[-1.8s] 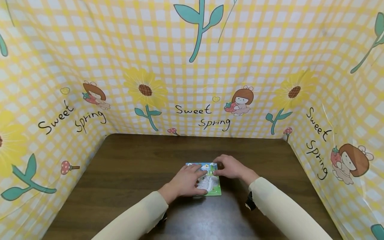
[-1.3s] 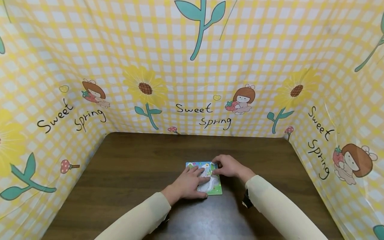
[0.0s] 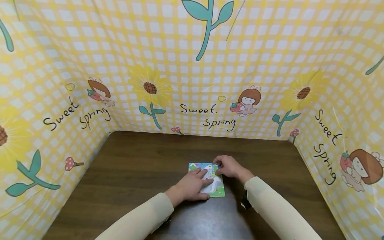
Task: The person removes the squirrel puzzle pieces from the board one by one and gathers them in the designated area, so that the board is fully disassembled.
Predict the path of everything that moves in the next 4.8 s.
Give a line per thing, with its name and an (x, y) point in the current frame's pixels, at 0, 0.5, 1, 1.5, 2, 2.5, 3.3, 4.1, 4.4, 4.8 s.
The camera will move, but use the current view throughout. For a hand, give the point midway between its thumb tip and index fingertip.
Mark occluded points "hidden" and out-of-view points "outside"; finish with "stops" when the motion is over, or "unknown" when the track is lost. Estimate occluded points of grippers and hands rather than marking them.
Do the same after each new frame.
green and blue corner puzzle piece with flowers: (214, 168) (214, 168) (215, 168) (233, 167) (258, 172) (265, 173) stops
right hand: (207, 168) (208, 167) (210, 164) (229, 162) (253, 167) (259, 169) (259, 169) (214, 163) (204, 165) (201, 166)

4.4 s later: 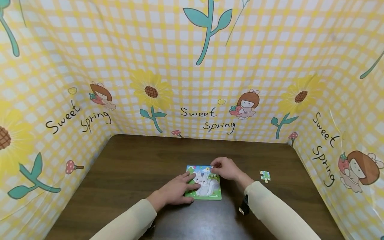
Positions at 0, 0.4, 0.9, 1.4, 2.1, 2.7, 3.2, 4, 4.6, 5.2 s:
blue sky edge puzzle piece: (203, 169) (203, 169) (203, 169) (203, 170) (202, 169) (203, 169) (205, 168) (237, 169) (247, 172) (247, 174)
right hand: (204, 167) (202, 169) (200, 169) (200, 170) (200, 170) (200, 168) (202, 165) (233, 165) (243, 169) (243, 171)

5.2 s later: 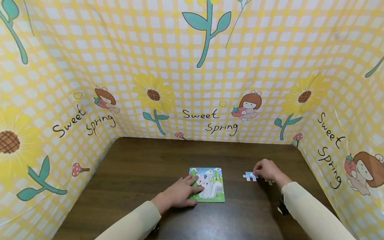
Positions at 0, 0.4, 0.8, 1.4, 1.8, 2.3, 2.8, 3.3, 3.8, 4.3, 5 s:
corner puzzle piece with green tree: (194, 172) (194, 172) (194, 172) (194, 172) (194, 172) (194, 172) (194, 172) (194, 172) (194, 173) (196, 172) (214, 166)
right hand: (246, 172) (246, 173) (240, 168) (210, 167) (196, 172) (192, 173) (192, 171) (192, 169) (191, 169) (193, 169) (209, 162)

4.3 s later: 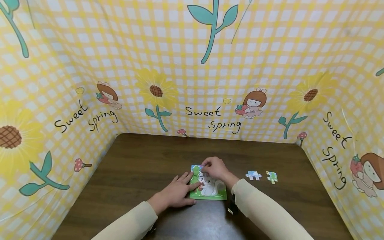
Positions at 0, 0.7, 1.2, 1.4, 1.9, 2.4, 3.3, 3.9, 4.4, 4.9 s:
corner puzzle piece with green tree: (199, 170) (216, 164) (234, 171) (236, 173) stops
right hand: (195, 167) (212, 160) (229, 166) (230, 168) (231, 169) (231, 170) (212, 177) (211, 178) stops

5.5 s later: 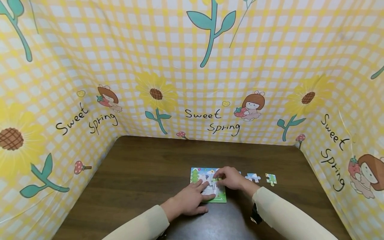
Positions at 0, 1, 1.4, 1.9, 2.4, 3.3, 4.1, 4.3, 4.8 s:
edge puzzle piece with squirrel tail and grass: (217, 185) (241, 185) (260, 192) (272, 196) stops
right hand: (208, 180) (233, 180) (254, 186) (264, 192) (266, 192) (256, 186) (209, 178) (204, 178) (201, 179)

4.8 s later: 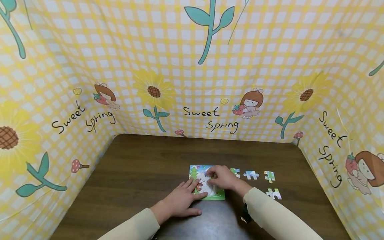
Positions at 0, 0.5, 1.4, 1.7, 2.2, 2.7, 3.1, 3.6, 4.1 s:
white center puzzle piece with squirrel face: (206, 181) (206, 181) (216, 181) (233, 181) (256, 189) stops
right hand: (200, 177) (200, 175) (210, 171) (227, 174) (246, 179) (246, 182) (245, 183) (245, 183) (225, 174)

